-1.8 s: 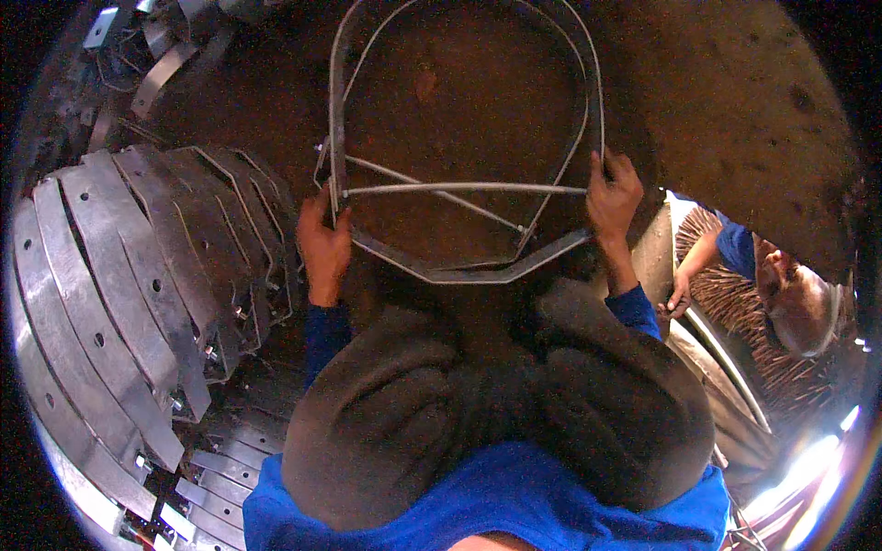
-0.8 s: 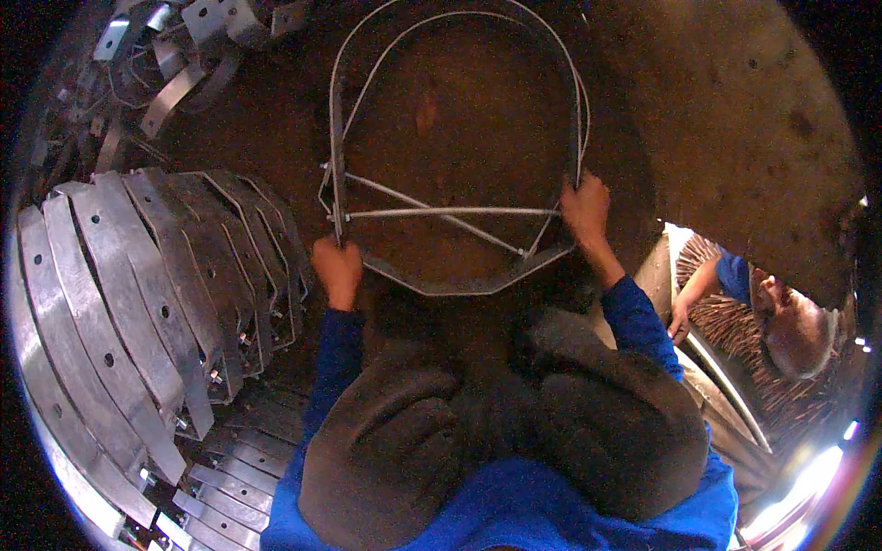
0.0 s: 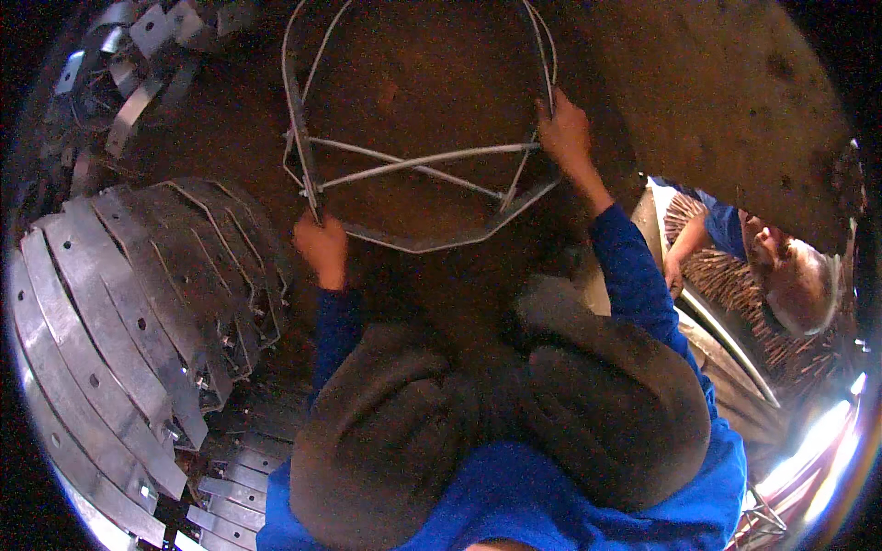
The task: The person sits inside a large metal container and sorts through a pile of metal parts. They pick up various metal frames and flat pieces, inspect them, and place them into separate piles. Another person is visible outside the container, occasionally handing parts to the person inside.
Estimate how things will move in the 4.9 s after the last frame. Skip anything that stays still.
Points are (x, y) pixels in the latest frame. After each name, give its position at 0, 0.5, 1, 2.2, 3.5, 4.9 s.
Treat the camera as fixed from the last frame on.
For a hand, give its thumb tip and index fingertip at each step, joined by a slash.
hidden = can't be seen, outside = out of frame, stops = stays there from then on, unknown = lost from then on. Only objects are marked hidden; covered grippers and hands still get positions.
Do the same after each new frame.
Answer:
D-shaped metal band frame with cross bolt: (422, 113) (419, 95) (431, 97) (422, 112) (396, 126) (385, 72)
left hand: (325, 219)/(316, 216) (330, 216)/(318, 211) (343, 226)/(332, 224) (339, 223)/(328, 224) (314, 231)/(303, 237) (336, 266)/(323, 273)
right hand: (537, 104)/(550, 92) (540, 109)/(549, 102) (537, 127)/(555, 107) (526, 59)/(559, 43) (490, 43)/(504, 31) (507, 74)/(517, 62)

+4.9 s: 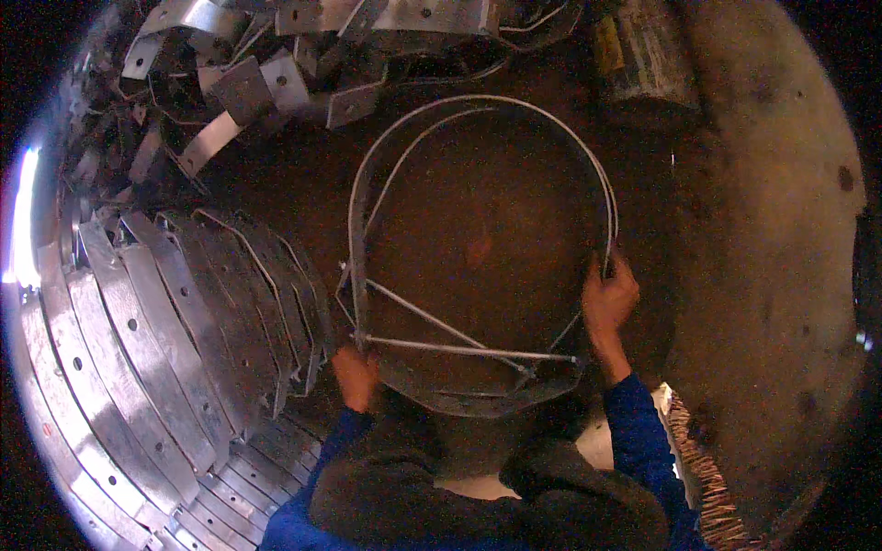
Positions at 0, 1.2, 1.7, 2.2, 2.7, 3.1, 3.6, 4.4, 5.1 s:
D-shaped metal band frame with cross bolt: (481, 262) (473, 217) (496, 223) (478, 225) (486, 276) stops
left hand: (371, 353)/(357, 353) (370, 288)/(354, 282) (392, 276)/(379, 269) (379, 277)/(362, 272) (471, 359)/(480, 343) (457, 347)/(467, 331) (440, 310)/(448, 296) (427, 314)/(434, 299) (439, 301)/(447, 285)
right hand: (595, 257)/(610, 244) (752, 497)/(767, 469) outside unknown

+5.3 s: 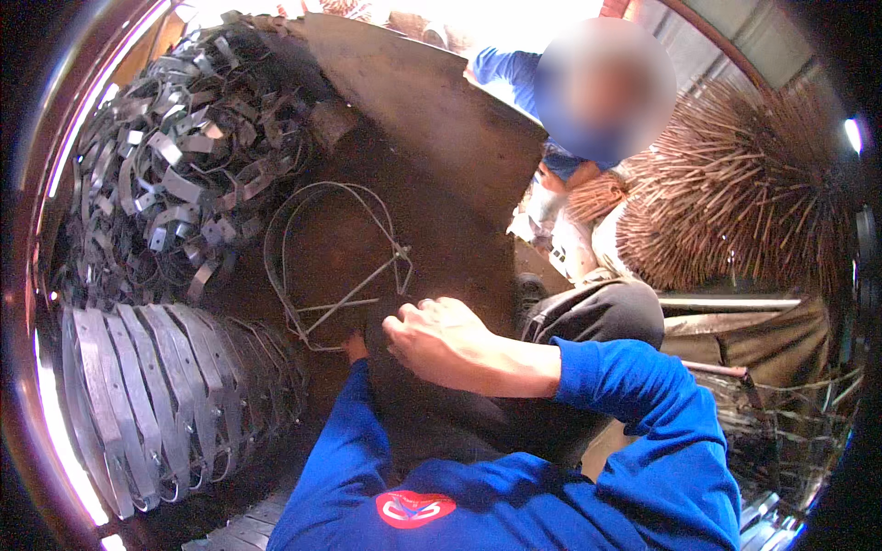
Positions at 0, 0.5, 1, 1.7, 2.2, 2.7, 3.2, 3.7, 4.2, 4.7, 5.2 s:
D-shaped metal band frame with cross bolt: hidden (550, 199) (574, 183) (602, 219) (610, 292) (526, 311) (491, 299) (470, 265) (438, 264) (437, 264) (441, 285)
D-shaped metal band frame with cross bolt: hidden hidden (587, 179) (618, 199) (626, 272) (530, 291) (507, 273) (492, 241) (490, 246) (511, 233) (635, 349)
left hand: (363, 338)/(364, 327) (361, 342)/(363, 330) (359, 340)/(362, 327) (373, 339)/(376, 327) (374, 349)/(373, 332) (378, 344)/(367, 324) (377, 285)/(367, 282) (535, 272)/(493, 255) (452, 257)/(421, 242) (434, 254)/(414, 242) (421, 277)/(394, 265)
right hand: (397, 350)/(406, 334) (405, 320)/(419, 303) (618, 123)/(622, 120) (685, 178)/(690, 167) (697, 290)/(706, 261) (595, 295)/(597, 268) (459, 249)/(495, 212) (400, 176)/(440, 165) (476, 238)/(492, 231) (508, 229)/(524, 215) (646, 382)/(663, 362)

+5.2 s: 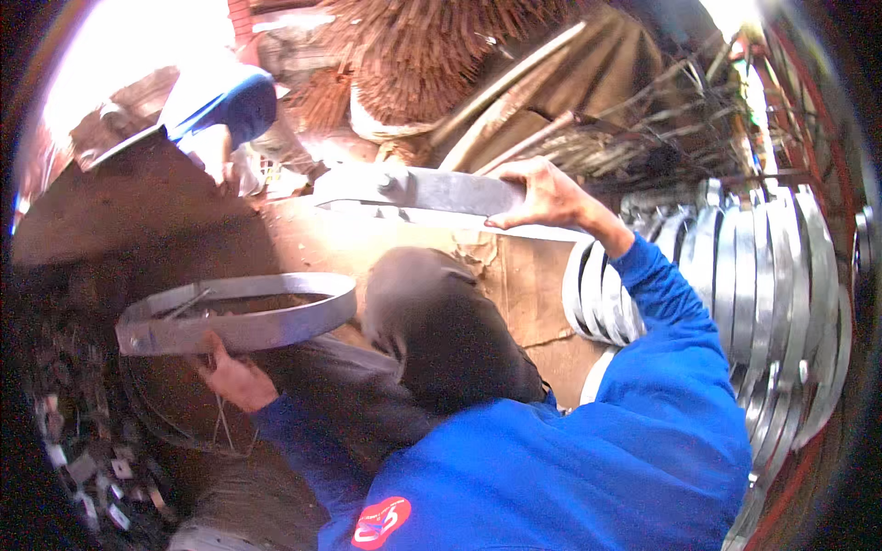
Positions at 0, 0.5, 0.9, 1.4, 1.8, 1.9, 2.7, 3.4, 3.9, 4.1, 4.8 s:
D-shaped metal band frame with cross bolt: (237, 314) (240, 310) (233, 314) (240, 331) (239, 327) (224, 330) (212, 411) (187, 434) (180, 441) (183, 438) (207, 391)
D-shaped metal band frame with cross bolt: (455, 201) (522, 224) (517, 218) (522, 219) (520, 207) stops
left hand: (210, 330)/(194, 337) (206, 327)/(190, 335) (206, 331)/(193, 343) (217, 361)/(200, 363) (219, 332)/(204, 349) (227, 336)/(205, 364) (256, 389)/(223, 397) (127, 491)/(132, 496) (195, 511)/(188, 522) (209, 501)/(199, 509) (234, 430)/(220, 434)
right hand: (491, 226)/(497, 190) (576, 211)/(584, 207) (568, 205)/(580, 193) (564, 200)/(591, 184) (328, 176)/(339, 157) (260, 198)/(266, 187) (183, 216)/(200, 216) (221, 316)/(250, 313) (171, 309)/(171, 293) (172, 315)/(172, 297) (215, 266)/(215, 251)

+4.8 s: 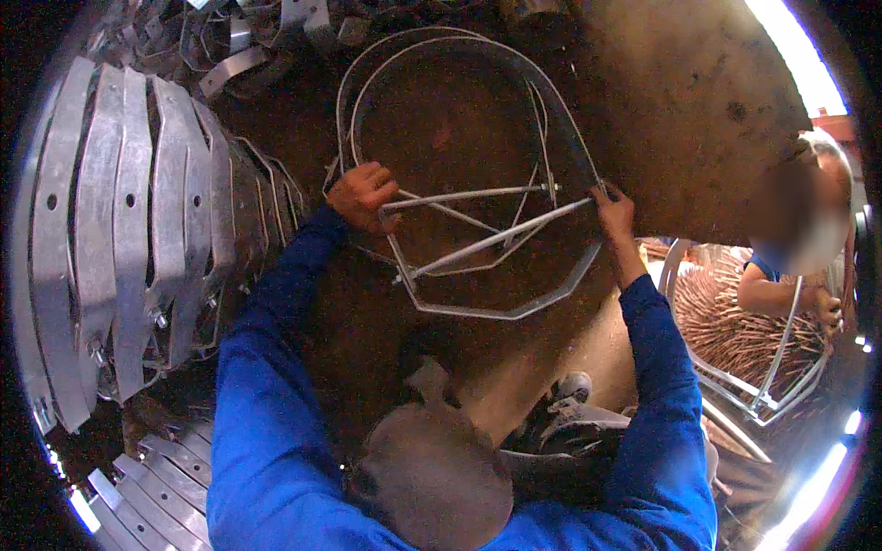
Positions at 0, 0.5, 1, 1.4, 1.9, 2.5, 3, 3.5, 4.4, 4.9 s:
D-shaped metal band frame with cross bolt: (475, 182) (472, 178) (449, 162) (448, 165) (453, 165) (487, 154) (496, 136) stops
D-shaped metal band frame with cross bolt: (741, 331) (741, 331) (741, 331) (741, 331) (741, 331) (741, 331) (741, 331) (729, 361) (742, 376) (715, 381)
D-shaped metal band frame with cross bolt: (752, 322) (752, 322) (752, 322) (752, 322) (752, 322) (752, 322) (752, 322) (738, 340) (769, 374) (767, 345)
left hand: (394, 209)/(389, 186) (389, 216)/(375, 212) (334, 124)/(326, 115) (352, 101)/(345, 86) (354, 106)/(342, 97) (350, 103)/(328, 84) (608, 293)/(626, 271) (787, 384)/(762, 377) (827, 356)/(814, 364) (788, 389)/(764, 392)
right hand: (594, 189)/(602, 185) (585, 188)/(595, 184) (554, 201)/(568, 209) (534, 218)/(542, 223) (522, 229)/(537, 229) (504, 258)/(528, 237) (786, 489)/(788, 476) (775, 440)/(770, 425) (764, 467)/(772, 440) (770, 449)/(779, 442)

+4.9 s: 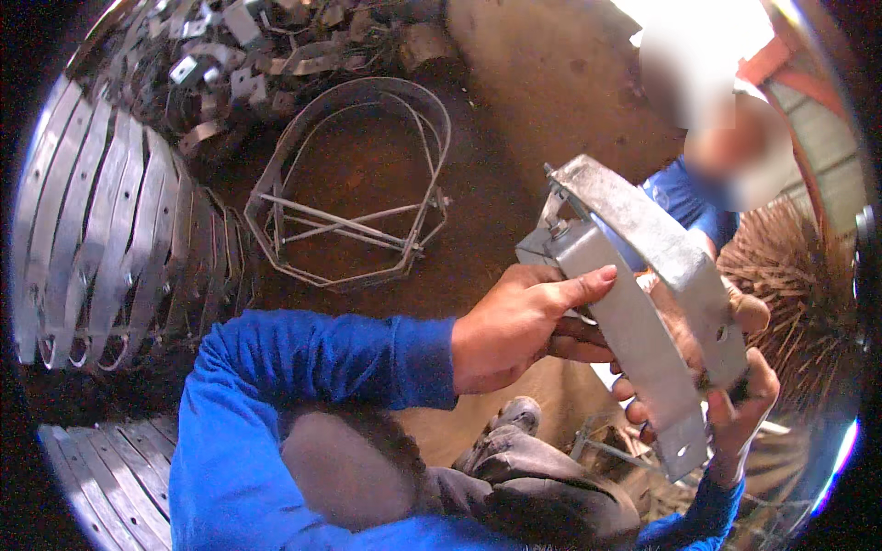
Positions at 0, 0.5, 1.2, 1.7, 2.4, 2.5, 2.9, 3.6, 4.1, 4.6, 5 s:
D-shaped metal band frame with cross bolt: (620, 344) (589, 348) (534, 375) (523, 376) (521, 377) (526, 382) (502, 376) (465, 284) (393, 226) (379, 202) (373, 208)
D-shaped metal band frame with cross bolt: (655, 275) (647, 270) (621, 150) (576, 124) (567, 112) (577, 112) (543, 123) stops
left hand: (611, 263)/(619, 299) (505, 262)/(530, 298) (455, 289)/(465, 328) (439, 282)/(455, 316) (446, 280)/(459, 312) (446, 279)/(458, 312) (453, 241)/(460, 277) (386, 232)/(384, 181) (230, 223)/(231, 229) (281, 260)/(276, 279) (290, 270)/(282, 286)
right hand: (707, 385)/(729, 378) (730, 313)/(751, 318) (669, 98)/(691, 107) (621, 51)/(638, 49) (608, 57)/(618, 41) (609, 59)/(618, 41) (601, 346)/(607, 346) (534, 373)/(533, 373) (544, 123)/(558, 113) (436, 79)/(449, 72) (415, 83)/(428, 75)

